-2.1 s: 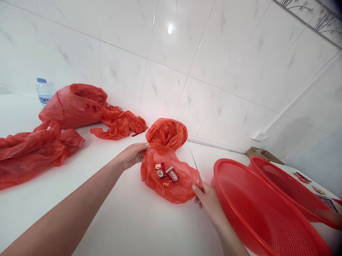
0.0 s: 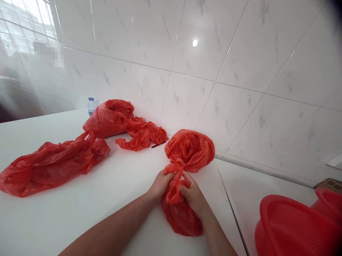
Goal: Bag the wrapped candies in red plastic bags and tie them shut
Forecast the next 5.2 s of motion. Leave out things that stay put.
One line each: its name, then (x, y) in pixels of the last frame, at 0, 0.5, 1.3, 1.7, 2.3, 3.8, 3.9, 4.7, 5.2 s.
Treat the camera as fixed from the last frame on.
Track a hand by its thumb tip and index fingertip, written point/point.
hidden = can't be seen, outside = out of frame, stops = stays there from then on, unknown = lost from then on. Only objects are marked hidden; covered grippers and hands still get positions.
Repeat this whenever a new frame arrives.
red plastic bag: (180, 205) (184, 208) (184, 212) (188, 205) (187, 189) (101, 153) stops
red plastic bag: (138, 140) (138, 140) (138, 140) (138, 140) (138, 140) (139, 140) (141, 145) (168, 168) (192, 189)
left hand: (178, 173)/(175, 177) (186, 186)/(184, 170) (187, 181)/(192, 190) (175, 176)/(173, 180) (168, 171)/(164, 158) (148, 157)/(147, 148) (149, 161)/(149, 158) (168, 194)/(172, 173) (170, 186)/(174, 186)
right hand: (177, 184)/(175, 170) (185, 175)/(183, 173) (186, 184)/(185, 179) (197, 181)/(193, 179) (203, 180)/(201, 178) (180, 187)/(178, 186) (180, 186)/(177, 186) unknown

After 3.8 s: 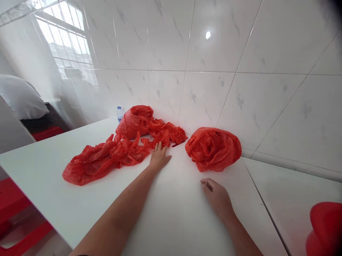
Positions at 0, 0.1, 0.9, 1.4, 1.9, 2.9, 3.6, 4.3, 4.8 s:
red plastic bag: (160, 140) (162, 144) (191, 167) (216, 187) (214, 188) (203, 184) (212, 187) (209, 189) (206, 201)
left hand: (170, 156)/(168, 147) (171, 159)/(171, 156) (192, 190)/(194, 171) (194, 183)/(198, 183) (192, 178)/(191, 180) (173, 158)/(172, 162) (186, 166)/(185, 167) (179, 156)/(177, 150) (197, 200)/(206, 189)

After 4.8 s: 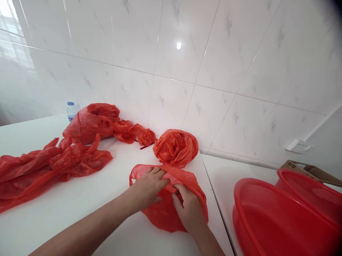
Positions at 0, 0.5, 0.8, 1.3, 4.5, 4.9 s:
red plastic bag: (168, 197) (170, 197) (171, 195) (172, 195) (165, 195) (158, 197)
left hand: (160, 198)/(169, 186) (159, 203)/(160, 191) (165, 205)/(166, 205) (160, 199)/(161, 203) unknown
right hand: (176, 193)/(172, 187) (197, 180)/(196, 176) (209, 180)/(213, 173) (212, 180)/(227, 174) (197, 183)/(195, 189) (208, 186)/(206, 188)

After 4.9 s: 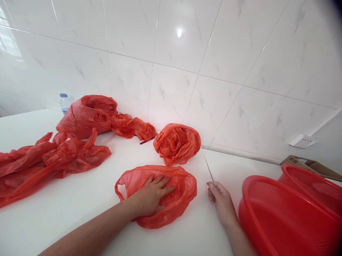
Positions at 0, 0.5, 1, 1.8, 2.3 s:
right hand: (211, 183)/(208, 185) (218, 183)/(220, 179) (215, 183)/(227, 181) (213, 185)/(224, 181) (213, 186)/(230, 177)

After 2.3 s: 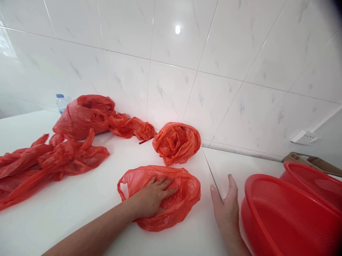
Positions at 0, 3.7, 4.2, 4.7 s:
red plastic bag: (161, 196) (161, 193) (161, 193) (168, 197)
red wrapped candy: hidden outside outside (284, 223)
left hand: (164, 208)/(179, 190) (145, 175)/(143, 167) (146, 176)/(143, 168) (144, 178)/(144, 167)
right hand: (214, 186)/(232, 175) outside unknown

